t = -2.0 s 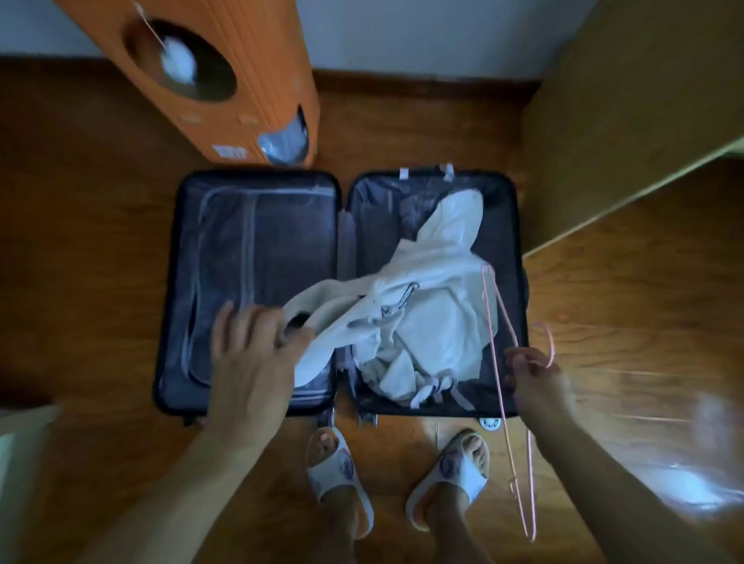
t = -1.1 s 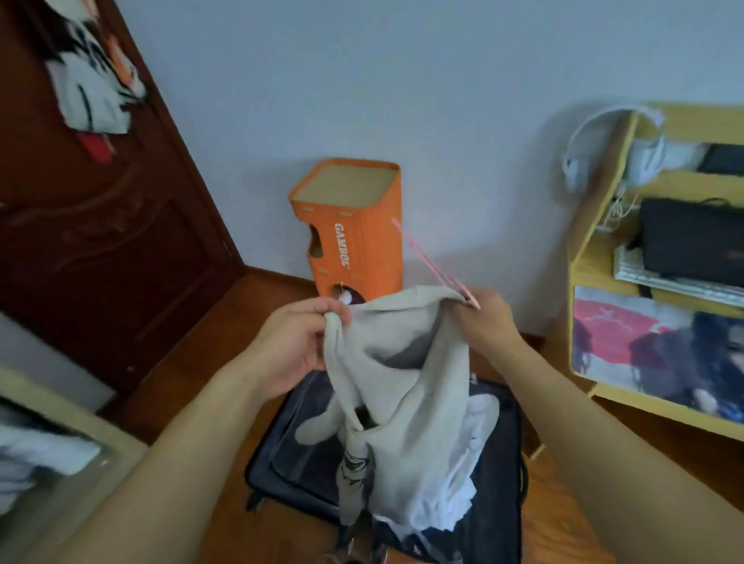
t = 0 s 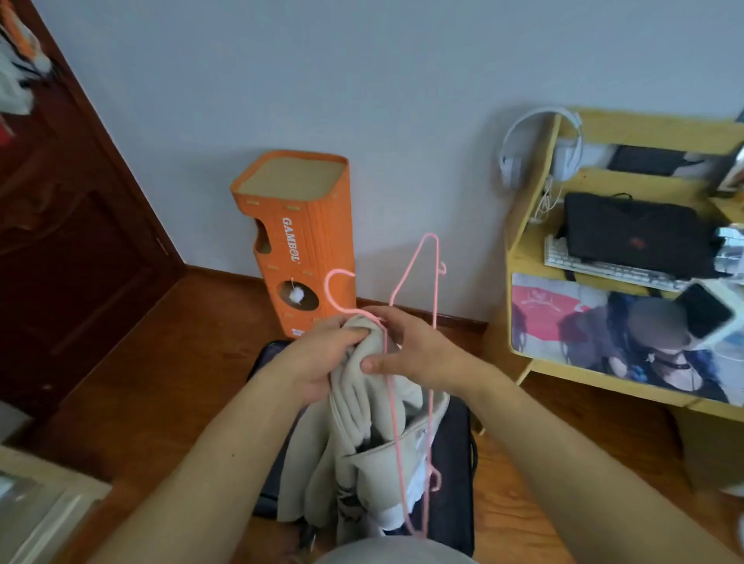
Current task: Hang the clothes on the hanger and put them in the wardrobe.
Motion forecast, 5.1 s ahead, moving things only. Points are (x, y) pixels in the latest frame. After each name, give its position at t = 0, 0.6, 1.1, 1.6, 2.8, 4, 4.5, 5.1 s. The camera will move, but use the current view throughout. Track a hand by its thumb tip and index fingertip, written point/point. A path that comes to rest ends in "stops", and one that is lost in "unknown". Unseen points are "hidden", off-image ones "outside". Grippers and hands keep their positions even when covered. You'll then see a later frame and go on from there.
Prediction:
grey hoodie with black logo: (360, 430) (377, 428) (398, 413) (386, 426) (351, 421) (369, 423) (370, 433) (375, 441)
pink hanger: (409, 361) (431, 348) (469, 332) (449, 348) (428, 229) (413, 319) (428, 316) (386, 356)
left hand: (369, 339)/(382, 331) (323, 399)/(326, 395) (347, 422)/(364, 356) (348, 364)/(378, 339) (325, 313)/(321, 259) (354, 304)/(336, 258) (307, 297)/(297, 265) (293, 301)/(292, 294)
right hand: (364, 367)/(362, 319) (380, 322)/(376, 320) (422, 293)/(421, 292) (408, 308)/(407, 316) (444, 267)/(442, 272) (434, 351)/(413, 349) (458, 356)/(447, 383) (429, 412)/(440, 447)

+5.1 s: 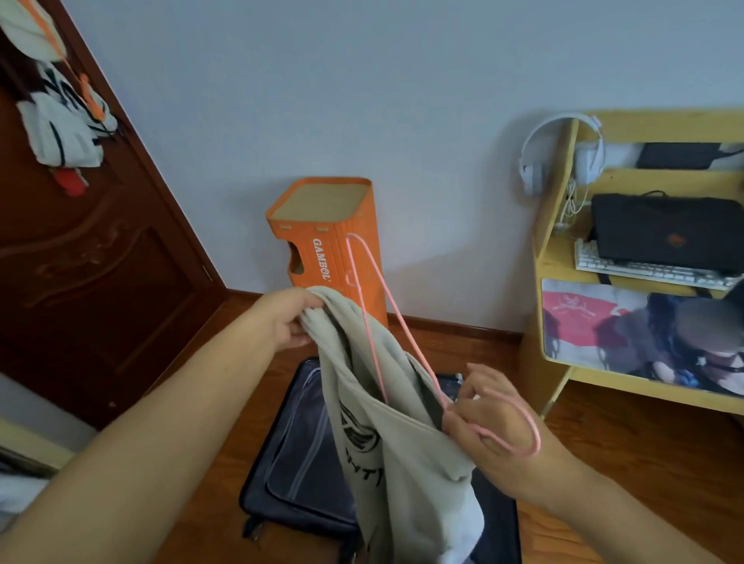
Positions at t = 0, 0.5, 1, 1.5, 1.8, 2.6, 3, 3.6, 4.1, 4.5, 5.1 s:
grey hoodie with black logo: (401, 436) (375, 362) (396, 412) (460, 440) (459, 413) (378, 388) (377, 372) (339, 368) (324, 387) (279, 422) (104, 476)
pink hanger: (407, 355) (402, 362) (397, 372) (458, 318) (477, 292) (405, 274) (374, 244) (333, 229) (352, 254) (281, 305) (162, 340)
left hand: (322, 310)/(322, 305) (350, 257)/(358, 255) (322, 275)/(320, 259) (389, 300)/(392, 284) (398, 300)/(400, 272) (306, 296)/(320, 296) (267, 266)/(269, 273) (250, 266)/(251, 269) (251, 298)/(253, 294) (198, 373)/(198, 366) (52, 389)/(74, 383)
right hand: (449, 406)/(461, 439) (417, 411)/(415, 427) (436, 414)/(454, 435) (446, 320)/(454, 338) (471, 291)/(475, 309) (488, 283)/(497, 311) (464, 247)/(461, 277) (458, 264)/(457, 285) (410, 263)/(409, 245) (361, 291)/(353, 304) (186, 327)/(187, 339)

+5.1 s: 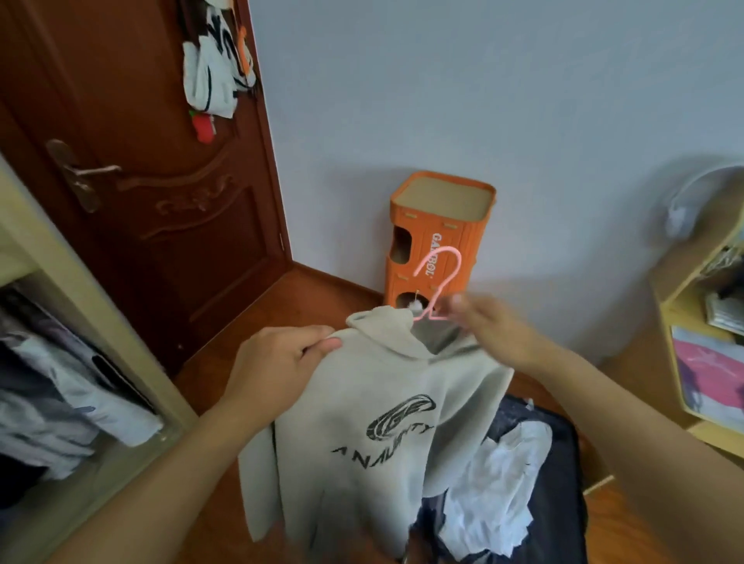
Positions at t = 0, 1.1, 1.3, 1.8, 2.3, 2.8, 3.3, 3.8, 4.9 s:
grey hoodie with black logo: (370, 430) (306, 346) (318, 345) (384, 358) (390, 333) (390, 369) (393, 378) (350, 366) outside
pink hanger: (432, 309) (325, 167) (313, 147) (377, 247) (400, 174) (408, 217) (395, 224) (344, 196) hidden
left hand: (336, 334)/(337, 331) (137, 198)/(156, 214) (250, 184)/(261, 246) (206, 217)/(210, 198) (298, 238)/(314, 272) (311, 295)/(322, 321) (289, 333)/(278, 349) (210, 270)/(217, 267) unknown
right hand: (449, 301)/(439, 312) (338, 190)/(329, 191) (316, 169)/(305, 180) (382, 252)/(375, 262) (404, 188)/(388, 187) (414, 224)/(403, 224) (401, 233)/(389, 234) (317, 212)/(302, 212) unknown

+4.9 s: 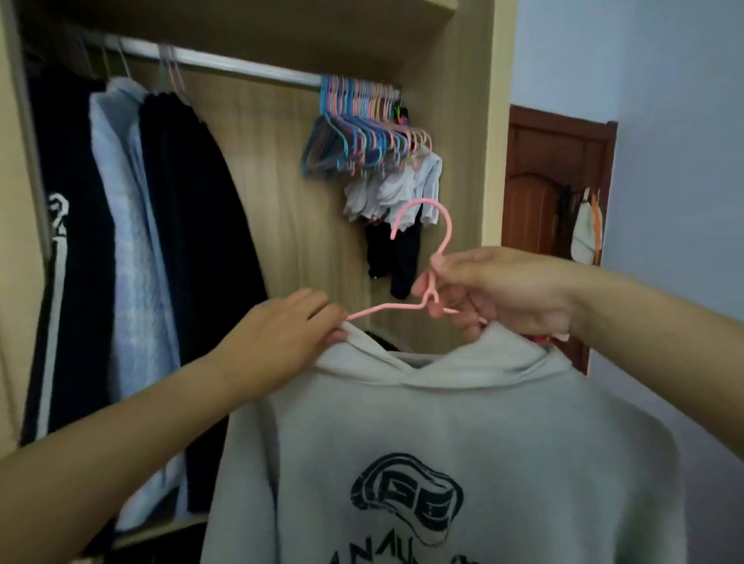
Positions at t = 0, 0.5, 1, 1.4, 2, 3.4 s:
grey hoodie with black logo: (442, 465) (306, 246) (270, 193) (264, 192) (271, 191) (218, 220)
pink hanger: (430, 298) (256, 117) (235, 84) (243, 93) (189, 86) (157, 79)
left hand: (343, 330)/(333, 326) (158, 204)/(161, 165) (90, 105)/(59, 65) (95, 99)/(44, 66) (97, 95)/(50, 85) (90, 105)/(69, 98)
right hand: (425, 260)/(413, 297) (328, 94)/(315, 118) (281, 105)/(268, 102) (280, 108)/(272, 109) (231, 116)/(226, 113) (301, 99)/(306, 96)

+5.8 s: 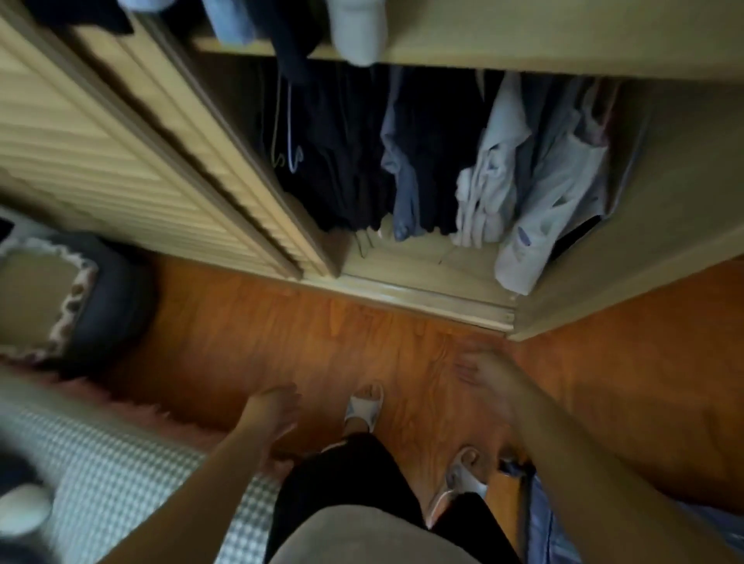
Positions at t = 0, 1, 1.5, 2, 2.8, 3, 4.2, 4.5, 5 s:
blue hanger: (300, 404) (300, 404) (300, 404) (302, 398) (455, 415) outside outside outside outside
left hand: (290, 400)/(303, 396) (287, 441)/(289, 433) (326, 382)/(322, 372) (333, 358)/(329, 356) (393, 384)/(399, 382) (508, 520)/(473, 472) outside outside outside
right hand: (462, 363)/(451, 352) (356, 367)/(349, 355) (346, 352)/(340, 342) (357, 351)/(352, 344) (455, 440)/(449, 419) outside outside outside outside

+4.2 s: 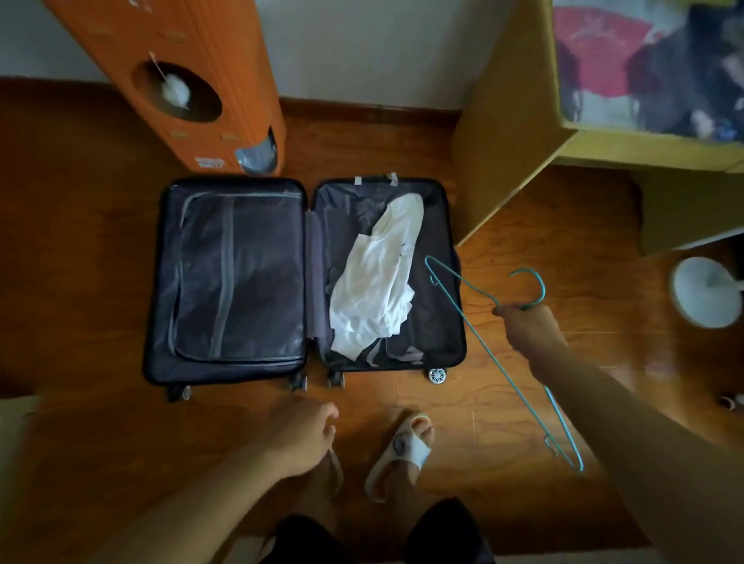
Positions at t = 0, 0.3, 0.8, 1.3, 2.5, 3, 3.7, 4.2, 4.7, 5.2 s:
blue hanger: (511, 349) (435, 298) (424, 285) (448, 317) hidden hidden hidden hidden hidden hidden
white sweatshirt with small lettering: (375, 279) (375, 279) (373, 285) (378, 286) hidden hidden hidden outside hidden hidden
left hand: (335, 425)/(342, 420) (350, 333)/(349, 334) (362, 260)/(349, 257) (342, 320)/(351, 311) unknown
right hand: (497, 309)/(496, 321) (432, 275)/(429, 279) (424, 266)/(420, 270) (446, 289)/(441, 296) unknown

